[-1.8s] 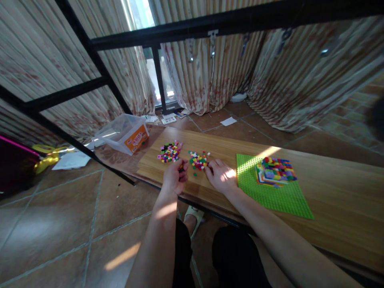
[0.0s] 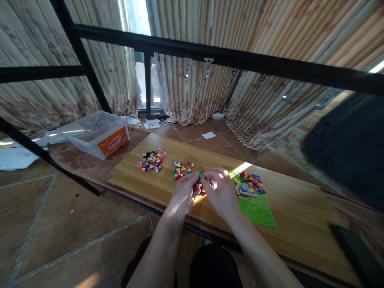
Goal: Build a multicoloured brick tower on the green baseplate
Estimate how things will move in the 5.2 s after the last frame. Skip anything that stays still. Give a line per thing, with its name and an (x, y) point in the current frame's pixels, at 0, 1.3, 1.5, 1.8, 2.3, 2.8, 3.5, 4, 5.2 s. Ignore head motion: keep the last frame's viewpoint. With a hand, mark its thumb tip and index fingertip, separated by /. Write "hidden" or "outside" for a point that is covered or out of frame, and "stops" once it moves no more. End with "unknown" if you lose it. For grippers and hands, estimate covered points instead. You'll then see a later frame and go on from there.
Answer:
small green brick: (202, 176) hidden hidden hidden (250, 178) (250, 178) (250, 178) hidden hidden
small yellow brick: hidden hidden hidden hidden hidden hidden (227, 184) (229, 184) (248, 177)
left hand: (202, 171)/(198, 178) (235, 182)/(235, 189) (234, 182)/(235, 188) (234, 181)/(235, 188) (233, 181)/(235, 187) (234, 182)/(234, 188) (223, 170)/(233, 179) (215, 165)/(236, 171) (244, 183)/(248, 179)
right hand: (205, 178)/(203, 177) (256, 177)/(249, 174) (254, 178)/(248, 175) (251, 179)/(245, 176) (258, 177)/(255, 174) (251, 174)/(248, 172) (254, 173)/(252, 171) (234, 185)/(225, 180) (250, 180)/(248, 175)

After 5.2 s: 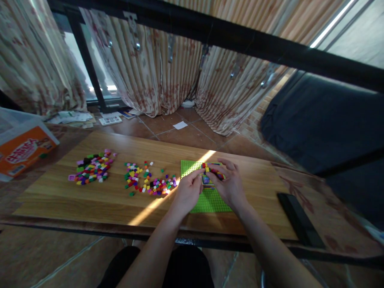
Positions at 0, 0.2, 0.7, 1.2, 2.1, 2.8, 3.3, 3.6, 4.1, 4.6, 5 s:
small green brick: hidden hidden hidden hidden (185, 179) (210, 169) (204, 168) hidden hidden hidden hidden
left hand: (202, 177)/(208, 171) (202, 176)/(207, 171) (203, 177)/(208, 169) (199, 176)/(204, 171) (166, 160)/(191, 160) (180, 166)/(190, 172) (197, 174)/(201, 176) (201, 177)/(206, 172) (204, 180)/(208, 171) (205, 180)/(209, 175) (207, 182)/(209, 174)
right hand: (209, 172)/(207, 167) (210, 172)/(209, 166) (207, 167)/(207, 164) (206, 166)/(207, 164) (189, 181)/(184, 177) (210, 173)/(210, 168) (209, 168)/(201, 169) (206, 169)/(202, 173) (208, 168)/(204, 169) (206, 164)/(208, 160) (206, 165)/(203, 170)

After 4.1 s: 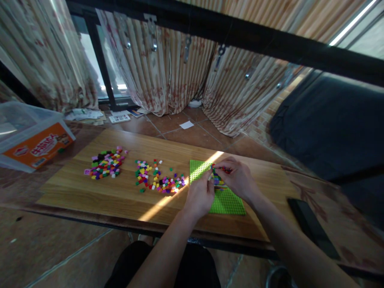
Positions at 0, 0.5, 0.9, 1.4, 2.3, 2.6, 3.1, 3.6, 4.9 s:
left hand: (214, 180)/(217, 171) (214, 181)/(217, 175) (216, 182)/(218, 174) (215, 183)/(218, 174) (180, 160)/(204, 162) (180, 159)/(204, 162) (204, 173)/(206, 175) (213, 180)/(218, 171) (186, 164)/(199, 166)
right hand: (218, 169)/(213, 169) (215, 164)/(217, 160) (215, 165)/(212, 170) (215, 165)/(212, 169) (201, 183)/(196, 180) (201, 186)/(198, 186) (222, 169)/(219, 169) (217, 171)/(215, 171) (231, 169)/(230, 164)

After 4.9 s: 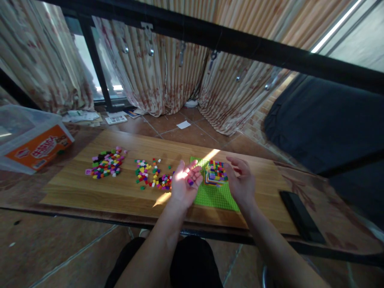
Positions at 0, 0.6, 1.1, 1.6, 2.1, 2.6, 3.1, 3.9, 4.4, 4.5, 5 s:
small purple brick: (191, 183) (199, 181) (229, 171) (227, 169) (226, 168) hidden hidden hidden hidden hidden hidden
left hand: (184, 162)/(196, 163) (183, 160)/(202, 158) (203, 172)/(205, 174) (212, 176)/(211, 169) (213, 177)/(212, 170) (212, 177)/(212, 171) (210, 174)/(212, 174) (155, 157)/(159, 164) (96, 169)/(94, 169) (95, 169)/(93, 169) (88, 170)/(87, 171)
right hand: (225, 165)/(224, 160) (200, 184)/(199, 182) (228, 174)/(226, 172) (228, 172)/(226, 171) (227, 169)/(224, 171) (222, 172)/(220, 172) (223, 172)/(220, 171) (172, 176)/(170, 174) (150, 170)/(147, 172) stops

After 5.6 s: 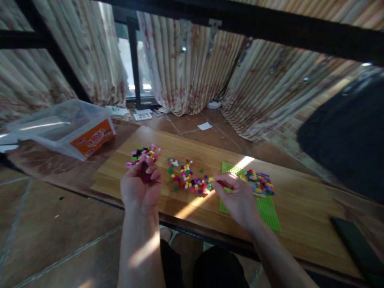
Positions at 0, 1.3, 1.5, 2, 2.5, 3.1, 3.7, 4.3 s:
small yellow brick: (211, 180) (263, 178) (269, 177) hidden hidden hidden hidden hidden
left hand: (144, 163)/(142, 160) (249, 179)/(246, 181) stops
right hand: (214, 183)/(211, 182) (267, 181)/(260, 179) (273, 182)/(266, 178) (265, 181)/(265, 173) (267, 185)/(261, 181) (265, 181)/(260, 184) (264, 183)/(260, 183) (263, 179)/(263, 180)

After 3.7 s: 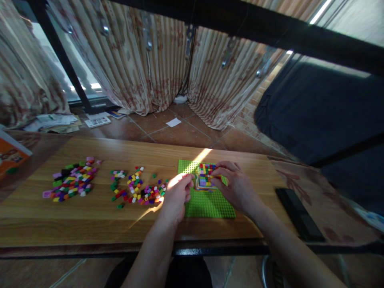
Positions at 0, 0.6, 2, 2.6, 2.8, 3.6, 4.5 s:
small purple brick: hidden hidden (188, 186) (219, 185) (219, 178) hidden hidden
left hand: (194, 176)/(194, 179) (194, 176)/(194, 179) (172, 170)/(191, 171) (181, 178)/(185, 179) (195, 179)/(199, 183) (219, 187)/(218, 177) (220, 188)/(218, 178)
right hand: (213, 178)/(210, 178) (212, 173)/(213, 174) (193, 187)/(186, 183) (222, 190)/(218, 186) (221, 179)/(218, 178) (222, 174)/(220, 170) (213, 172)/(217, 170)

